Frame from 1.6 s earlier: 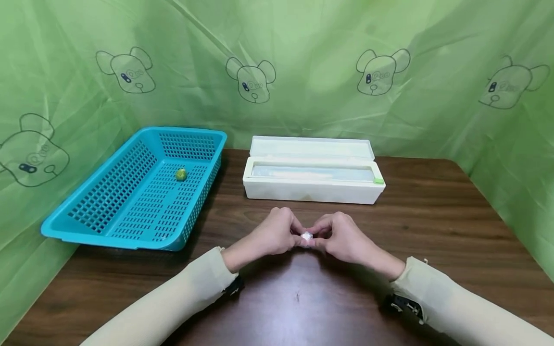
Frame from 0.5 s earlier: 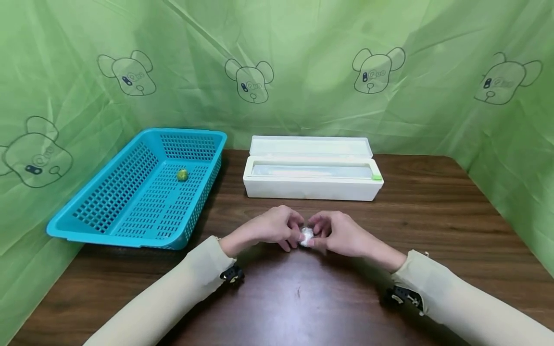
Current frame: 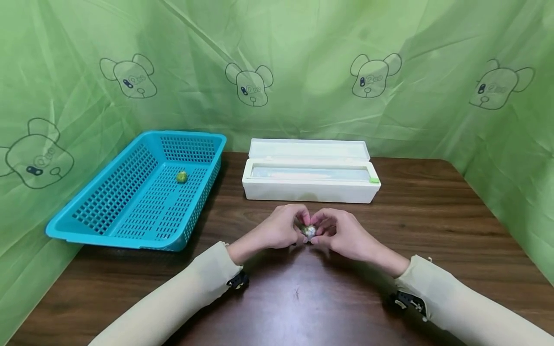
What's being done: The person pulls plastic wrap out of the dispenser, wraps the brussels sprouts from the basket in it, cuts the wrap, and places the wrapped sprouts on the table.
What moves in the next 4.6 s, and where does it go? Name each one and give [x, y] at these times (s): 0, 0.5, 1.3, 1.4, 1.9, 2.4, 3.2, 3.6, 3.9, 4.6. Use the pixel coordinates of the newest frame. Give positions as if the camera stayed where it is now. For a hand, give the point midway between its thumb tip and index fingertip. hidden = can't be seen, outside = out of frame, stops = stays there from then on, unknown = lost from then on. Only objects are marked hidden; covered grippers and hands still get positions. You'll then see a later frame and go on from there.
plastic-wrapped brussels sprout: [309, 232] [308, 240] [309, 242] [309, 242] [319, 239] [359, 227] [405, 220] stops
left hand: [305, 236] [308, 241] [308, 242] [308, 241] [312, 237] [344, 238] [376, 243] [381, 245] stops
right hand: [310, 235] [308, 244] [306, 246] [306, 245] [318, 242] [359, 229] [409, 220] [411, 216] stops

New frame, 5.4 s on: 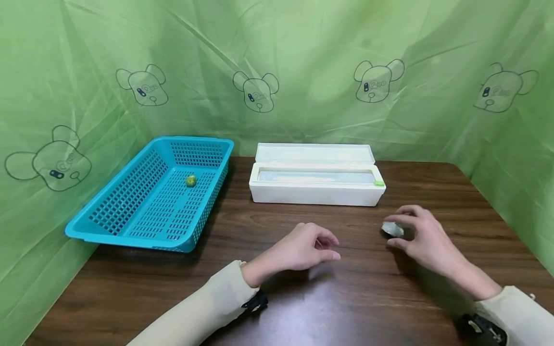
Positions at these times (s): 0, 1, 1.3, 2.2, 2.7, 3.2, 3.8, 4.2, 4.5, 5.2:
plastic-wrapped brussels sprout: [394, 229] [392, 228] [391, 226] [396, 226] [394, 225] [395, 227] [399, 224] [412, 223] stops
left hand: [340, 255] [357, 254] [360, 255] [364, 255] [369, 254] [368, 253] [368, 253] [368, 254] [367, 254] [314, 211]
right hand: [386, 234] [395, 230] [392, 228] [395, 227] [394, 227] [396, 227] [401, 226] [415, 223] [415, 224] [418, 216]

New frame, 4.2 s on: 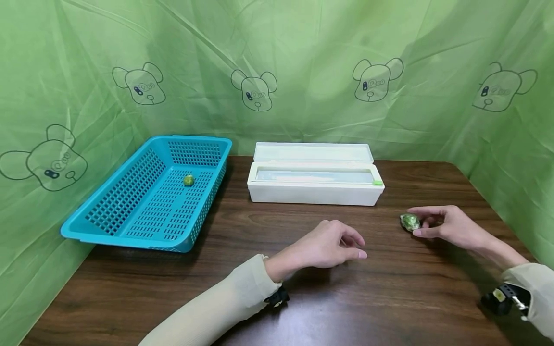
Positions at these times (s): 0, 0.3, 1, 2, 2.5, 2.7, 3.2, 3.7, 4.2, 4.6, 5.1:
clear plastic wrap sheet: [314, 178] [314, 178] [314, 178] [314, 178] [317, 179] [317, 178] [317, 174] [316, 174] [316, 170] [315, 166] [316, 162]
left hand: [366, 255] [366, 255] [312, 211] [268, 178] [268, 179] [266, 176] [270, 169] [268, 165] [264, 157] [262, 152] [260, 145]
right hand: [414, 223] [413, 224] [417, 216] [372, 183] [367, 183] [367, 180] [367, 168] [362, 170] [365, 165] [367, 158] [371, 152]

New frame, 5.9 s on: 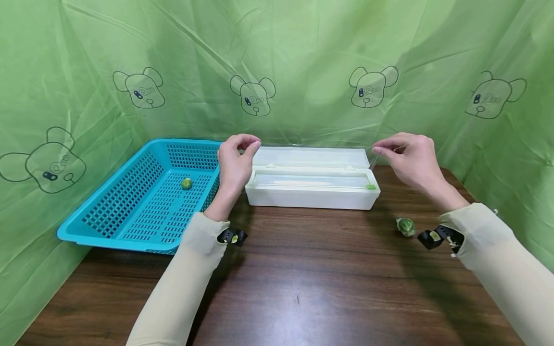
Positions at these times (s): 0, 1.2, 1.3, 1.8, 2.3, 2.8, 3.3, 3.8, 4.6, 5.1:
clear plastic wrap sheet: [314, 161] [315, 157] [315, 157] [316, 156] [316, 158] [317, 174] [315, 198] [314, 221] [313, 230] [312, 231]
left hand: [256, 140] [252, 130] [251, 129] [248, 126] [242, 132] [240, 160] [238, 210] [241, 252] [245, 270] [248, 272]
right hand: [375, 147] [388, 139] [389, 138] [395, 141] [402, 149] [407, 182] [406, 225] [392, 260] [377, 277] [373, 277]

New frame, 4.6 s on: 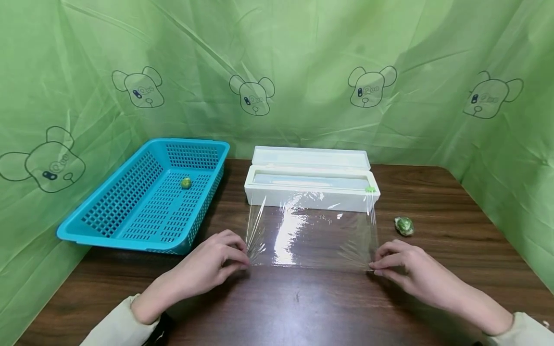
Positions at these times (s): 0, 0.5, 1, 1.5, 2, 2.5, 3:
clear plastic wrap sheet: [312, 229] [311, 230] [311, 230] [311, 229] [311, 229] [312, 196] hidden
left hand: [245, 269] [248, 271] [248, 272] [251, 267] [249, 263] [248, 192] unknown
right hand: [375, 275] [371, 276] [368, 273] [369, 269] [367, 269] [381, 190] unknown

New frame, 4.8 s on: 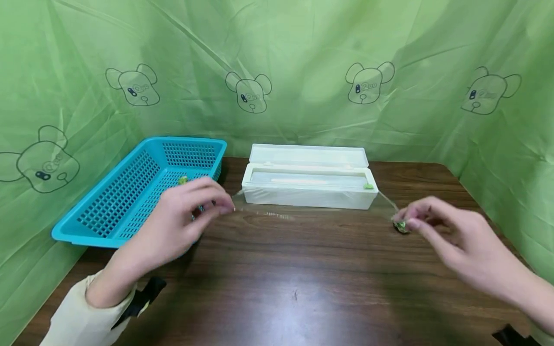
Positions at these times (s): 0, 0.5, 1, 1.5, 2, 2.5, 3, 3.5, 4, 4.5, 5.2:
clear plastic wrap sheet: [313, 201] [310, 234] stops
left hand: [227, 210] [232, 267] [242, 278] [243, 279] [245, 280] [258, 246] [253, 245] [226, 221] [200, 209] [180, 167] [182, 180]
right hand: [410, 226] [394, 277] [377, 284] [371, 283] [362, 267] [361, 252] stops

